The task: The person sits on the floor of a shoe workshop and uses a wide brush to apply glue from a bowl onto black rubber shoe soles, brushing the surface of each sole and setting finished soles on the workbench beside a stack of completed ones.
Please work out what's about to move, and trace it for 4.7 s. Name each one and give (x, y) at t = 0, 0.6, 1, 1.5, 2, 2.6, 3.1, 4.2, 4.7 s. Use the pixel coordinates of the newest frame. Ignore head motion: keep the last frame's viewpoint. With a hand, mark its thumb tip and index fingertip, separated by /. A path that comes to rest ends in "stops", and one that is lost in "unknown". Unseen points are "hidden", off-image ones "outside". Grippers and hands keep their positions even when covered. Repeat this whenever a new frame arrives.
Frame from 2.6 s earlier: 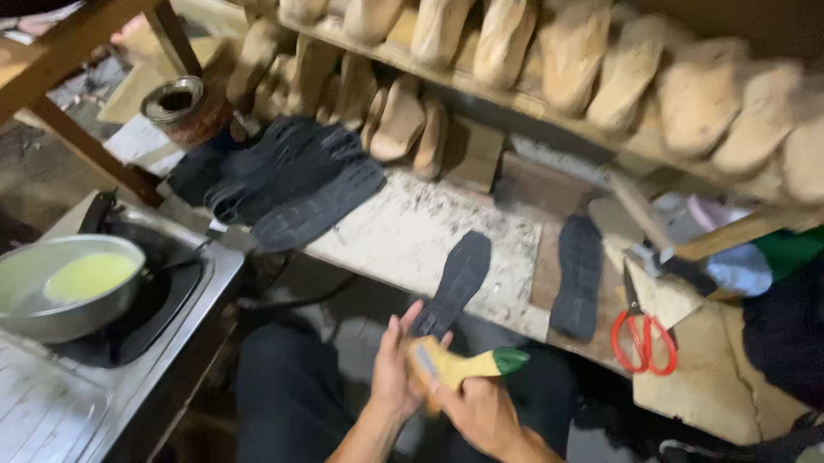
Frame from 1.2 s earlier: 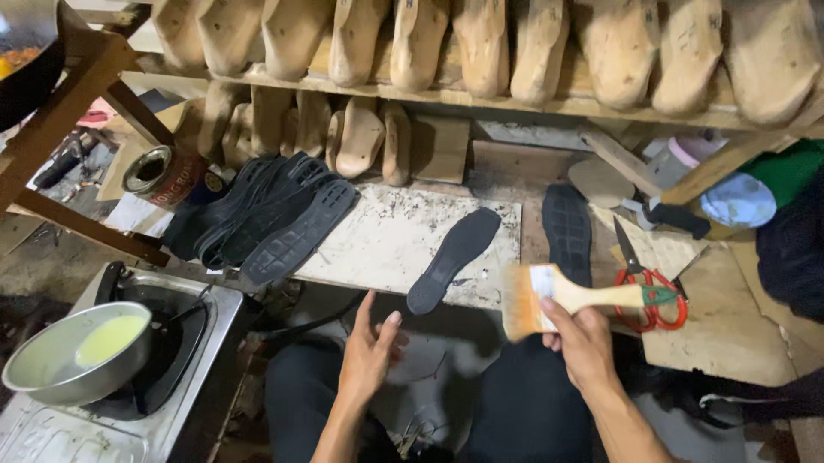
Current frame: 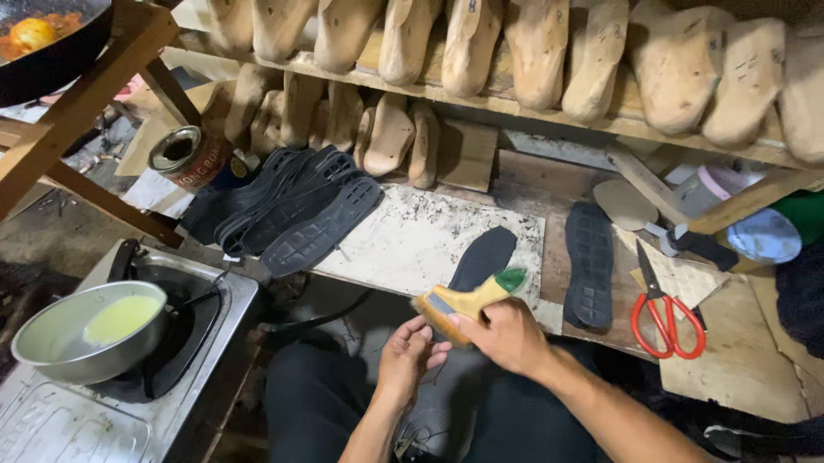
wide wooden brush with green tip: (469, 304) (452, 363) (558, 293) (489, 278) (552, 200) (502, 264) (488, 309) (522, 249) (430, 287)
black rubber shoe sole: (474, 270) (475, 281) (474, 270) (456, 269) (410, 298) (327, 315) (457, 281) (448, 295) (427, 277)
left hand: (424, 332)/(430, 322) (430, 336)/(438, 320) (456, 336)/(453, 307) (417, 329)/(419, 308) (358, 349)/(365, 325) (295, 361)/(295, 327) (417, 350)/(418, 328) (424, 358)/(418, 329) (385, 336)/(400, 337)
right hand: (457, 321)/(458, 308) (456, 374)/(453, 347) (541, 302)/(538, 297) (469, 300)/(479, 308) (530, 205)/(547, 213) (503, 280)/(506, 269) (477, 322)/(482, 314) (505, 263)/(512, 259) (428, 304)/(448, 299)

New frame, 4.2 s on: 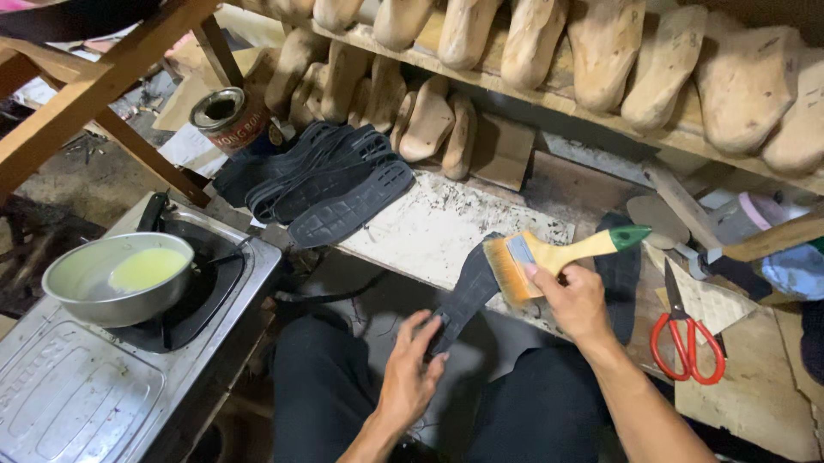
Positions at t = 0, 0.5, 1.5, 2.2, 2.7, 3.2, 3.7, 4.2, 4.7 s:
wide wooden brush with green tip: (551, 257) (451, 283) hidden hidden (459, 395) (456, 393) (455, 386) stops
black rubber shoe sole: (469, 293) (446, 272) (600, 226) (624, 279) (618, 268) stops
black rubber shoe sole: (352, 205) (352, 205) (352, 205) (352, 205) (357, 204) (406, 220) (354, 187) (353, 187) (348, 190)
left hand: (439, 352)/(437, 323) (399, 325)/(413, 328) (608, 321)/(618, 290) (606, 343)/(611, 305) (375, 199)/(371, 172) (408, 192)/(399, 181) (377, 195)/(379, 171) (392, 211)/(391, 185) (411, 179)/(423, 146)
right hand: (533, 269)/(539, 266) (448, 299)/(467, 297) (459, 414)/(473, 413) (449, 398)/(455, 381) (448, 402)/(450, 393) (444, 404)/(445, 388) (437, 397)/(438, 384) (423, 392)/(426, 379) (437, 395)/(439, 380)

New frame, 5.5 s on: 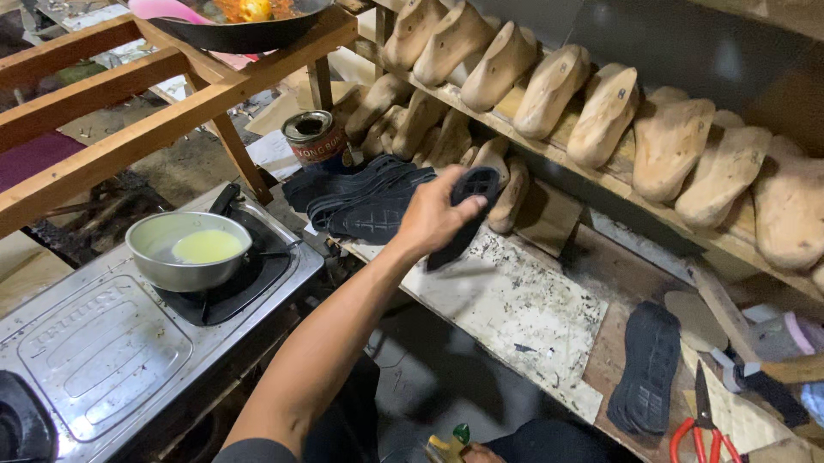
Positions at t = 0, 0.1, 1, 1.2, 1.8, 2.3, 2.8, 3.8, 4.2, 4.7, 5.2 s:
wide wooden brush with green tip: (448, 445) (449, 445) (538, 270) (516, 297) (485, 400) (504, 364) (552, 284) (467, 363) (557, 268) (505, 384) (480, 322)
black rubber shoe sole: (462, 219) (470, 231) (463, 335) (454, 339) (475, 332) (478, 328) (473, 330) (484, 324) (478, 333) (486, 327) (494, 307)
left hand: (471, 208)/(466, 177) (458, 206)/(443, 172) (409, 367)/(422, 352) (408, 367)/(424, 351) (424, 374)/(435, 357) (429, 384)/(432, 353) (432, 377)/(425, 342) (438, 385)/(431, 345) (435, 377)/(439, 353) (432, 366)/(442, 349) (440, 362)/(443, 344)
right hand: (435, 451)/(436, 436) (433, 455)/(435, 440) (524, 280)/(533, 274) (498, 308)/(506, 299) (472, 412)/(477, 399) (481, 379)/(486, 376) (532, 292)/(543, 305) (456, 381)/(464, 371) (539, 269)/(546, 282) (481, 402)/(485, 400) (464, 341)/(471, 338)

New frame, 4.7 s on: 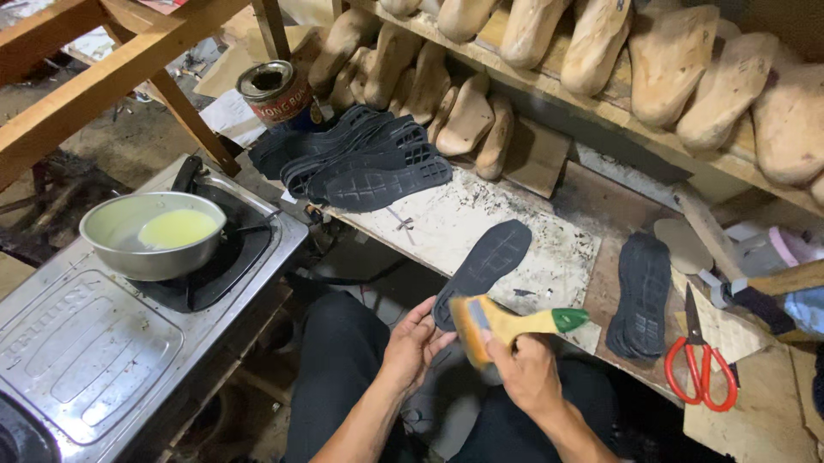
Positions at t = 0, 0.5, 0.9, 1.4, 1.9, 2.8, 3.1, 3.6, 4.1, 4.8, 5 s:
wide wooden brush with green tip: (506, 325) (477, 269) (562, 198) (495, 254) (566, 215) (509, 236) (539, 223) (490, 273) (522, 233) (519, 231) (567, 193)
black rubber shoe sole: (483, 273) (489, 252) (484, 268) (477, 271) (475, 268) (476, 266) (485, 264) (497, 250) (477, 275) (474, 281) (480, 270)
left hand: (431, 317)/(439, 300) (438, 313)/(440, 294) (442, 313)/(440, 295) (438, 316)/(432, 295) (437, 322)/(440, 289) (446, 304)/(432, 282) (442, 304)/(444, 289) (453, 301)/(447, 283) (445, 310)/(437, 295) (443, 312)/(435, 298) (445, 325)/(430, 287)
right hand: (484, 346)/(487, 343) (462, 289)/(468, 286) (541, 212)/(552, 222) (487, 266)/(495, 258) (548, 224)/(563, 225) (496, 249)/(513, 256) (527, 231)/(538, 232) (488, 286)/(493, 278) (520, 248)/(534, 254) (514, 242)/(530, 253) (546, 192)/(565, 194)

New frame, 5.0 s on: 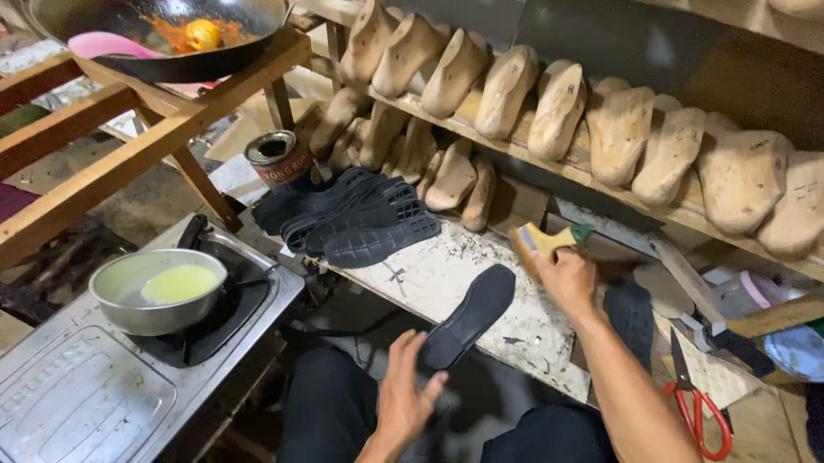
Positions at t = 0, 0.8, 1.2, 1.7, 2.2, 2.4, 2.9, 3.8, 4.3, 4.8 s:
wide wooden brush with green tip: (545, 243) (502, 272) (471, 342) (476, 336) (457, 327) (457, 321) (480, 303) (519, 433) (475, 447) (484, 454)
black rubber shoe sole: (469, 318) (456, 318) (462, 306) (472, 312) (471, 305) (473, 304) (470, 320) (470, 343) (625, 357) (627, 343)
left hand: (437, 373)/(421, 336) (421, 358)/(428, 346) (424, 360)/(426, 340) (427, 369)/(431, 344) (436, 360)/(439, 339) (436, 362)/(436, 343) (435, 368)/(431, 344) (448, 379)/(449, 331) (605, 415)/(608, 373) (526, 354)/(520, 326)
right hand: (525, 242)/(543, 244) (492, 285)/(506, 288) (463, 351)/(476, 348) (465, 360)/(474, 356) (457, 343)/(463, 337) (454, 333)/(465, 333) (480, 315)/(494, 313) (496, 423)/(499, 408) (474, 449)/(479, 441) (457, 443)/(465, 445)

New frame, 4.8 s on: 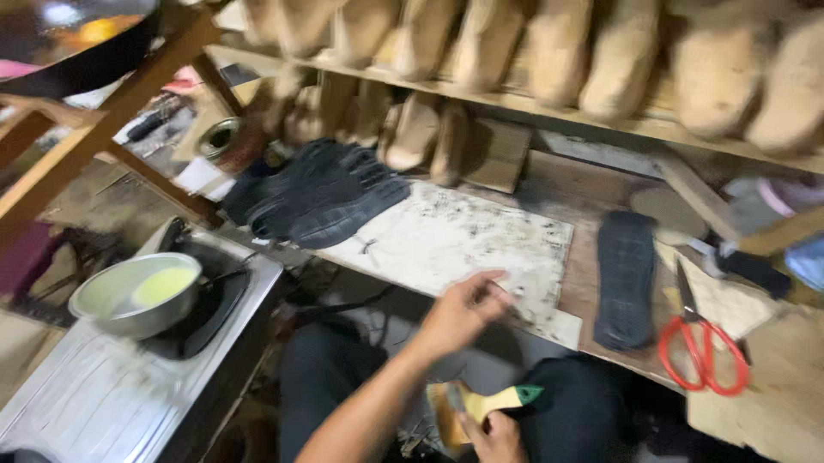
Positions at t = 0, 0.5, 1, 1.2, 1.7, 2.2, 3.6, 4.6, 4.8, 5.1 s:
wide wooden brush with green tip: (476, 408) (455, 398) (468, 415) (464, 419) (483, 322) (480, 271) (483, 337) (460, 454) (454, 429) (528, 338)
black rubber shoe sole: (350, 215) (351, 211) (337, 220) (363, 290) (451, 334) (446, 324) (476, 279) (474, 274) (478, 271) (471, 278)
left hand: (506, 304)/(502, 275) (315, 239)/(289, 220) (327, 229)/(319, 218) (354, 307)/(356, 290) (416, 395)/(425, 361) (411, 365)/(418, 340) (423, 336)/(438, 314) (370, 309)/(399, 293) (381, 307)/(410, 291) (407, 323)/(431, 317)
right hand: (446, 401)/(458, 401) (426, 397)/(443, 395) (437, 410)/(449, 399) (447, 417)/(445, 390) (469, 340)/(468, 321) (474, 284)/(487, 284) (464, 356)/(471, 352) outside/(424, 455) (428, 446)/(431, 435) (498, 350)/(506, 336)

